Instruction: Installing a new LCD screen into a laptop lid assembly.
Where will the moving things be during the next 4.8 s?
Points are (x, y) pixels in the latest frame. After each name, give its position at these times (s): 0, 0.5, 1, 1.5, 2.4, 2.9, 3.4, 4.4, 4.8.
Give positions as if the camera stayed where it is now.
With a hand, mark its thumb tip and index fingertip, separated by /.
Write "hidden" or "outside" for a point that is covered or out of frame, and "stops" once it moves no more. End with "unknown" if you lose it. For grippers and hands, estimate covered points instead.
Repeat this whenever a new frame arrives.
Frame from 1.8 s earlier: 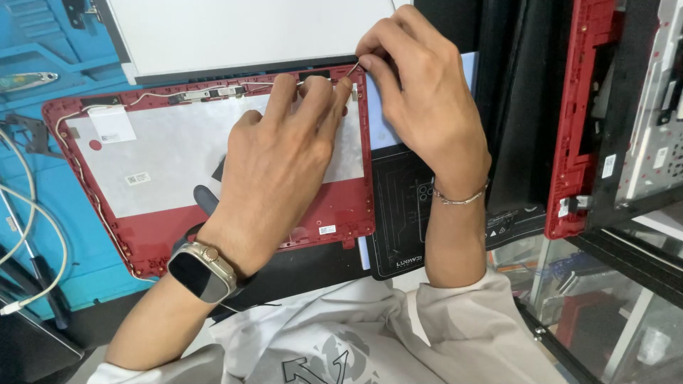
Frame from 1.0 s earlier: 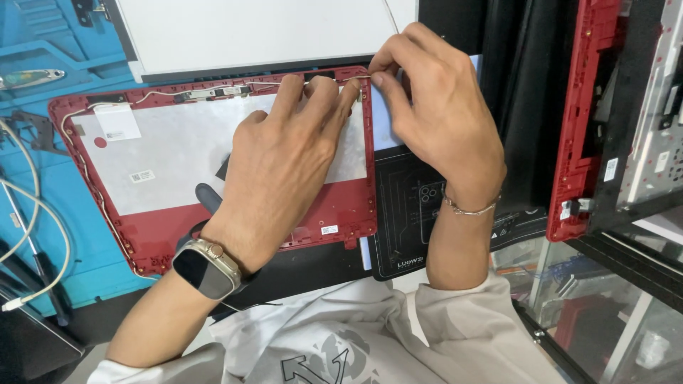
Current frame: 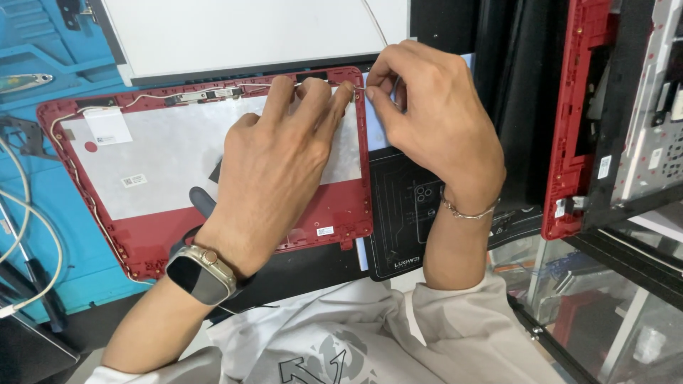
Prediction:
thin display cable: (364, 89) (362, 91) (368, 114) (367, 120) (362, 116) (358, 113) (362, 120) stops
left hand: (305, 129)/(337, 75) (304, 128)/(344, 75) (309, 133)/(344, 81) (307, 136)/(344, 84) (308, 134)/(343, 82) (312, 138)/(337, 90) (314, 137)/(349, 97) (308, 143)/(357, 103) (309, 138)/(356, 103)
right hand: (370, 84)/(378, 81) (369, 90)/(380, 87) (371, 118)/(377, 110) (370, 128)/(371, 119) (365, 132)/(366, 118) (368, 144)/(362, 113) (373, 158)/(363, 127) (374, 172)/(361, 133) (375, 175)/(360, 130)

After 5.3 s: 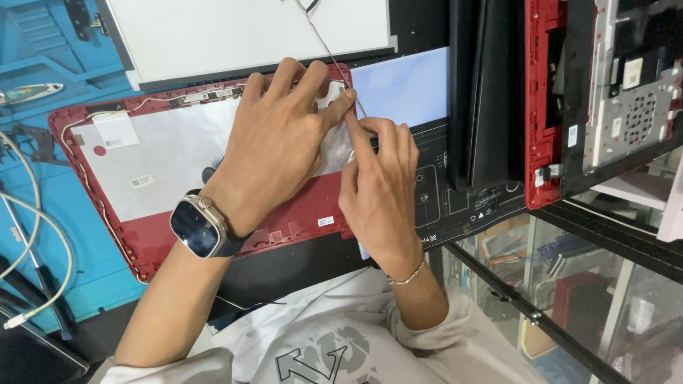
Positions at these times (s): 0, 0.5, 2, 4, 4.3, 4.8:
thin display cable: (355, 109) (356, 111) (354, 133) (355, 111) (360, 104) (372, 113)
left hand: (313, 130)/(347, 90) (324, 124)/(351, 89) (319, 145)/(335, 117) (365, 199)/(355, 172) (264, 101)/(285, 64) (184, 15)/outside
right hand: (355, 161)/(351, 111) (343, 164)/(344, 111) (359, 154)/(356, 141) outside outside outside

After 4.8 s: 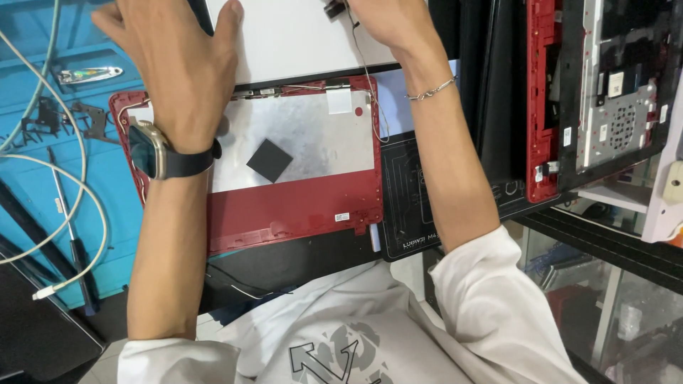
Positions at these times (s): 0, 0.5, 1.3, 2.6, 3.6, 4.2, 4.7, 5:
laptop LCD panel: (288, 27) (293, 34) (422, 70) (343, 250) (293, 204) (222, 122) (220, 126) (231, 124)
thin display cable: (382, 119) (396, 128) (439, 164) (356, 149) hidden (353, 240) (360, 245) (365, 215)
left hand: (231, 20)/outside outside (316, 115)/(331, 89) (284, 316)/(276, 322) (172, 234)/(171, 208) (162, 214)/(147, 204) (141, 200)/(124, 195) (143, 206)/(113, 185)
right hand: outside/(350, 12) outside/(350, 6) (470, 125)/(469, 123) (389, 270)/(401, 254) (387, 260)/(382, 258) (379, 247)/(369, 239) (376, 248)/(366, 244) (371, 247)/(364, 240)

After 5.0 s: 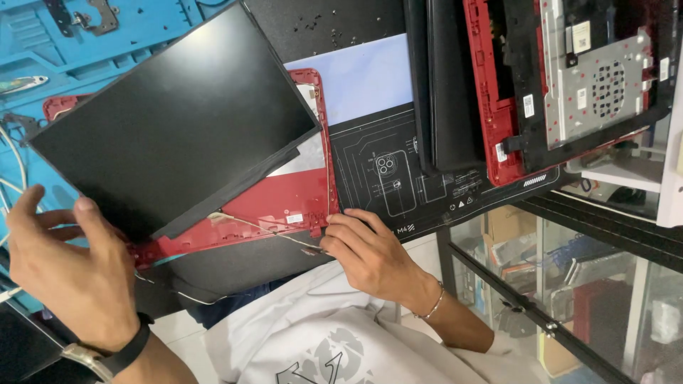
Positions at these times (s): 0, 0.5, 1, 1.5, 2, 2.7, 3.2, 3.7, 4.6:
laptop LCD panel: (176, 126) (155, 126) stops
thin display cable: (328, 213) (326, 181) (325, 170) (322, 153) (318, 155) (316, 160) (314, 160) (316, 171) (317, 168)
left hand: (84, 217)/(47, 199) (329, 176)/(319, 159) (320, 184)/(318, 155) (312, 191)/(320, 154) (295, 172)/(296, 150) (300, 154)/(298, 147) (306, 173)/(308, 156) (308, 186)/(312, 173) (315, 186)/(318, 171)
right hand: (336, 247)/(327, 241) (334, 247)/(327, 241) (330, 248)/(327, 245) (354, 163)/(329, 133) (358, 154)/(325, 137) (352, 151)/(323, 138) (351, 152)/(321, 139) (349, 152)/(319, 139) (315, 147)/(319, 138)

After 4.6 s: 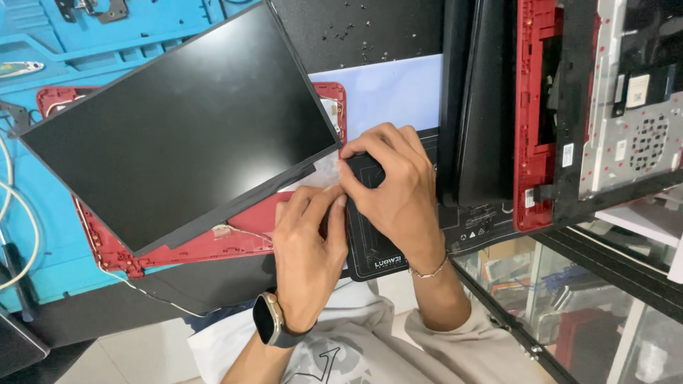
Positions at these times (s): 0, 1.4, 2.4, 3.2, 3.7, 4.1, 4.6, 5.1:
thin display cable: (343, 185) (340, 190) (341, 192) (341, 192) (340, 198) (340, 205) (343, 208) (344, 213)
left hand: (338, 202)/(343, 187) (331, 225)/(337, 195) (330, 213)/(335, 195) (337, 224)/(342, 193) (331, 226)/(335, 203) (330, 230)/(335, 213) (335, 229)/(339, 217) (336, 250)/(342, 223)
right hand: (343, 162)/(349, 153) (344, 176)/(347, 154) (345, 175)/(346, 156) (346, 183)/(345, 152) (343, 188)/(345, 155) (343, 192)/(345, 157) (345, 197)/(345, 156) (345, 200)/(347, 157)

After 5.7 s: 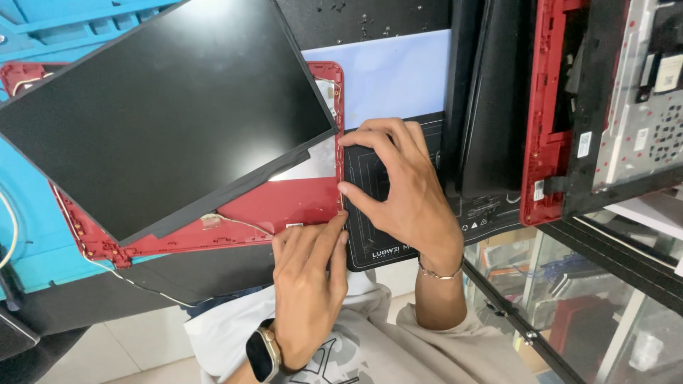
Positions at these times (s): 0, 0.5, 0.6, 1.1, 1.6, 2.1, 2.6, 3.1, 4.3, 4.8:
left hand: (342, 239)/(342, 214) (337, 244)/(342, 216) (336, 243)/(341, 215) (335, 248)/(339, 213) (338, 247)/(339, 217) (334, 241)/(334, 215) (332, 246)/(335, 217) (332, 247)/(334, 221) (331, 238)/(331, 210) (323, 225)/(338, 191)
right hand: (344, 188)/(345, 142) (344, 197)/(344, 144) (345, 197)/(345, 145) (345, 199)/(345, 142) (345, 205)/(344, 140) (341, 212)/(341, 140) (344, 219)/(342, 144) (349, 194)/(346, 146) (345, 199)/(345, 140) (348, 208)/(346, 145)

